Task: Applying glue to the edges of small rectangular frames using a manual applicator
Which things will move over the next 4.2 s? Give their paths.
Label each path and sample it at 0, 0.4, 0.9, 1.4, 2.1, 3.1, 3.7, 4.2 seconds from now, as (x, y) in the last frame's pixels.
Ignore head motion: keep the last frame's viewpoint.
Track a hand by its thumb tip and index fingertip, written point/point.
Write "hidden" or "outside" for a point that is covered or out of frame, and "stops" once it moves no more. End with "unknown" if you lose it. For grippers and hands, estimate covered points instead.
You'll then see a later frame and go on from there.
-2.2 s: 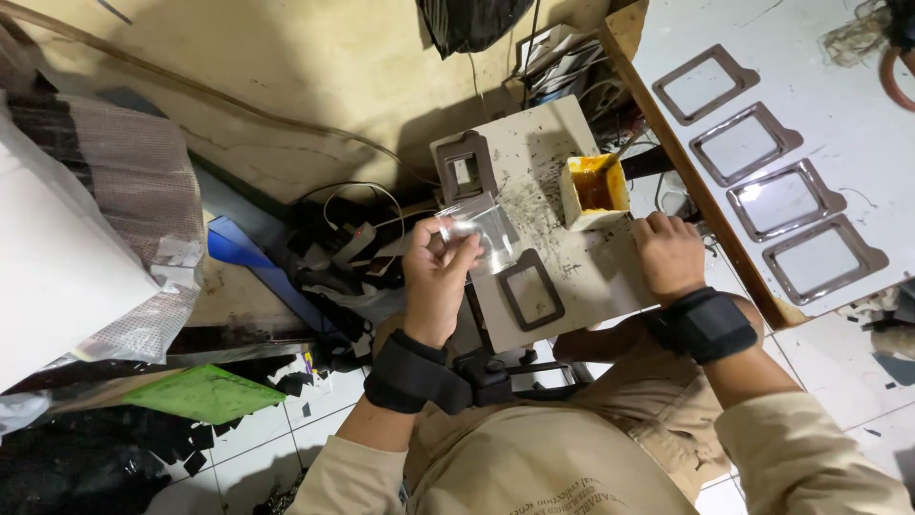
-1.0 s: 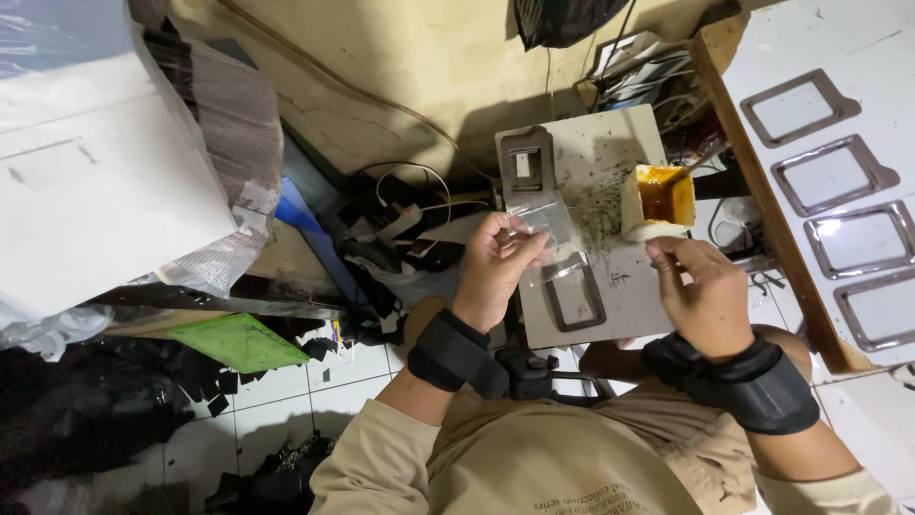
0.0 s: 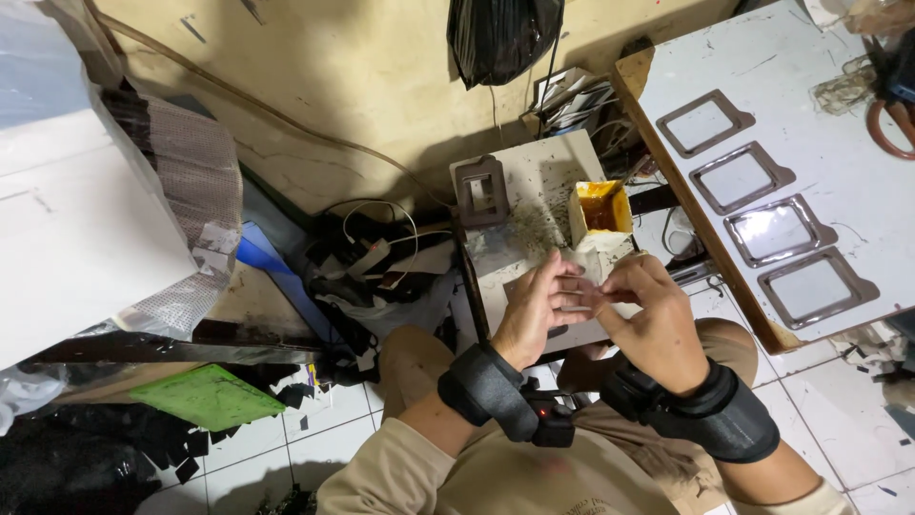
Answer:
clear plastic sheet: (582, 286) (570, 294) (543, 298) (534, 308) stops
left hand: (557, 250)/(583, 273) (547, 305)/(537, 304) (525, 313)/(520, 313) (516, 314)/(513, 319) stops
right hand: (593, 297)/(609, 289) (592, 295)/(598, 299) (565, 295)/(570, 298) (555, 300)/(561, 297) stops

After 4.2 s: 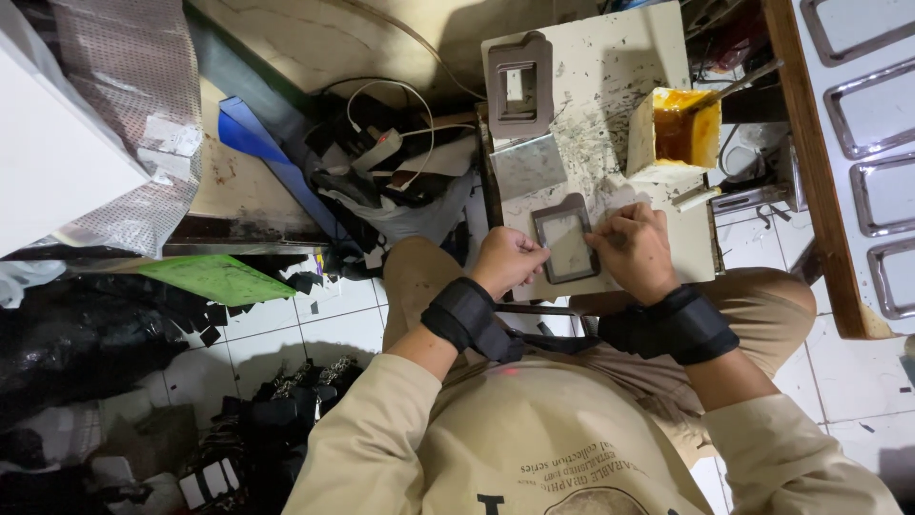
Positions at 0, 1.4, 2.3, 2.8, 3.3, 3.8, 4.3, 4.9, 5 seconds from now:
left hand: (547, 252)/(541, 256) (544, 251)/(540, 253) (542, 254)/(535, 256) (528, 248)/(518, 222) (535, 230)/(531, 220) (545, 219)/(532, 221) (544, 218)/(534, 219) stops
right hand: (587, 237)/(599, 235) (583, 238)/(593, 235) (583, 240)/(602, 236) (624, 241)/(630, 226) (586, 221)/(608, 194) (550, 217)/(589, 186) (566, 215)/(603, 187) (569, 216)/(598, 191) (562, 218)/(594, 193)

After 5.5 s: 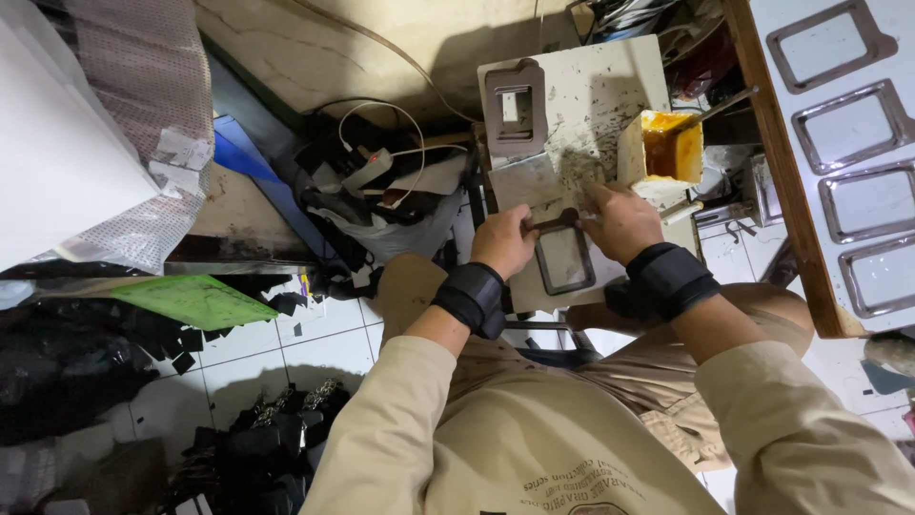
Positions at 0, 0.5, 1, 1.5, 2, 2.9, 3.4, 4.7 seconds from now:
clear plastic sheet: (563, 257) (562, 256) (562, 253) (562, 251) (563, 250) (563, 252) (563, 255) (826, 58)
brown rectangular frame with tab: (563, 256) (561, 254) (561, 252) (561, 249) (561, 247) (561, 250) (559, 252) (742, 74)
left hand: (537, 232)/(530, 230) (529, 232)/(535, 224) (544, 258)/(536, 227) (547, 278)/(536, 222) (550, 278)/(535, 213) (544, 280)/(536, 218) (547, 285)/(530, 217) (564, 210)/(550, 166)
right hand: (585, 222)/(594, 209) (582, 228)/(580, 221) (590, 256)/(583, 217) (592, 271)/(581, 215) (558, 286)/(569, 200) (588, 279)/(606, 198) (592, 277)/(608, 198) (776, 93)/(773, 78)

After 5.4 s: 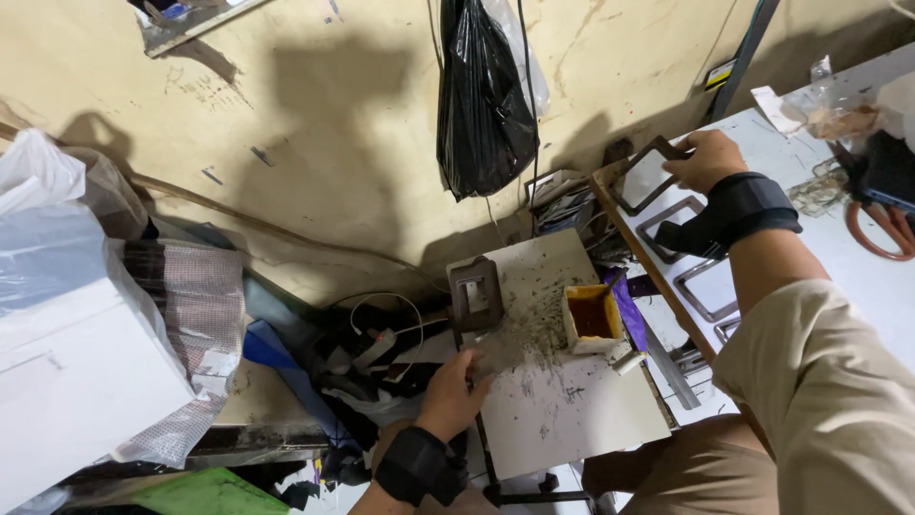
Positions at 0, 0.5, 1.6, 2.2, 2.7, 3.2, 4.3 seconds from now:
brown rectangular frame with tab: (645, 177) (656, 196) (620, 199) (644, 188) stops
brown rectangular frame with tab: (475, 293) (475, 293) (475, 293) (475, 293) (471, 294) (477, 294) (521, 400)
small white glue applicator: (629, 363) (629, 363) (629, 363) (629, 363) (596, 357) (603, 369) hidden
left hand: (492, 378)/(483, 361) (470, 362)/(469, 357) (468, 378)/(470, 375) (468, 332)/(472, 322) (493, 329)/(485, 314) (490, 324)/(491, 311) (543, 426)/(539, 418)
right hand: (666, 167)/(669, 161) (692, 165)/(705, 159) (613, 223)/(624, 176) (604, 287)/(614, 294) (597, 360)/(597, 362) (602, 372)/(599, 368) (621, 371)/(609, 365)

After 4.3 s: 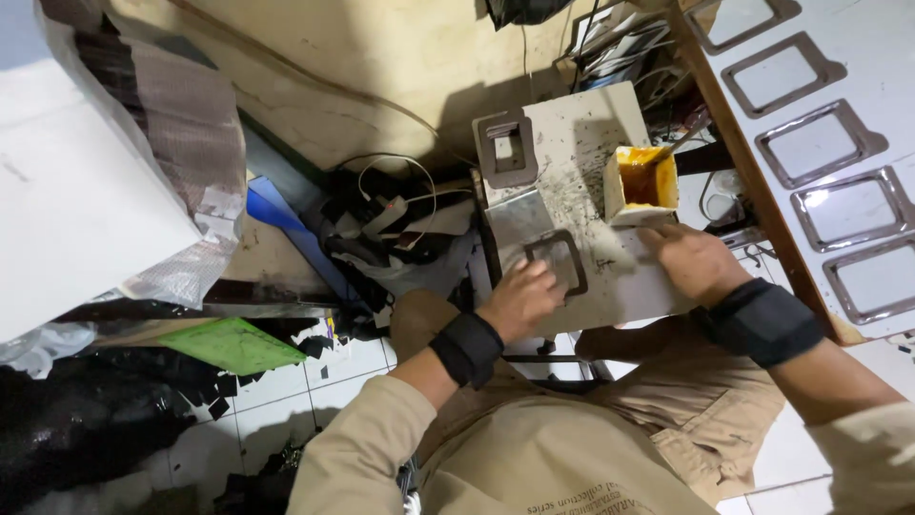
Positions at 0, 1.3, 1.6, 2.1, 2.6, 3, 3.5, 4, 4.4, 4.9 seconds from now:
small white glue applicator: hidden (642, 186) (648, 189) (549, 240) (543, 239) (540, 239) (544, 253) (545, 278) (588, 231) (645, 169)
left hand: (562, 297)/(559, 290) (525, 270)/(524, 252) (526, 271)/(525, 248) (526, 266)/(525, 239) (528, 264)/(525, 240) (529, 272)/(522, 247) (538, 296)/(524, 241) (535, 302)/(521, 240) (534, 302)/(523, 238) (536, 306)/(520, 257)
right hand: (655, 247)/(641, 242) (645, 188)/(645, 174) (649, 183)/(645, 171) (556, 242)/(549, 227) (544, 239)/(543, 228) (542, 239)/(542, 228) (542, 258)/(540, 247) (546, 282)/(544, 273) (570, 261)/(562, 267) (650, 173)/(651, 160)

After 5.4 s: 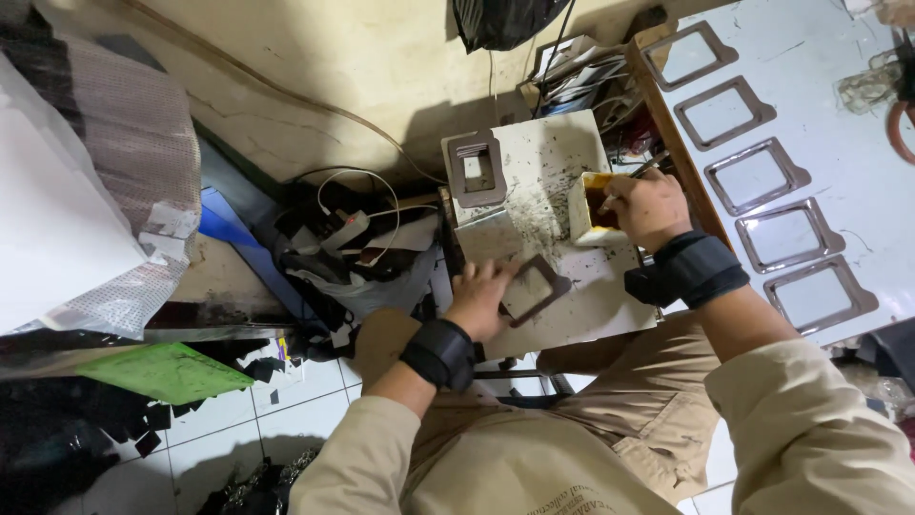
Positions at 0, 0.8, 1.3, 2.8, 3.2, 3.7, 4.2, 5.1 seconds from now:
brown rectangular frame with tab: (532, 289) (526, 278) (519, 281) (530, 270) (542, 290) (530, 288) (531, 285) (532, 275)
small white glue applicator: (609, 203) (512, 263) (497, 261) (617, 207) (596, 233) (512, 265) (504, 275) hidden
left hand: (508, 321)/(511, 278) (485, 274)/(486, 265) (485, 272)/(483, 265) (507, 281)/(511, 267) (512, 299)/(528, 296) (488, 272)/(486, 264) (495, 275)/(488, 267) (496, 272)/(495, 265)
right hand: (613, 203)/(611, 195) (519, 261)/(516, 248) (503, 264)/(502, 254) (623, 205)/(625, 198) (607, 229)/(606, 220) (515, 266)/(511, 254) (511, 275)/(510, 272) (521, 302)/(530, 312)

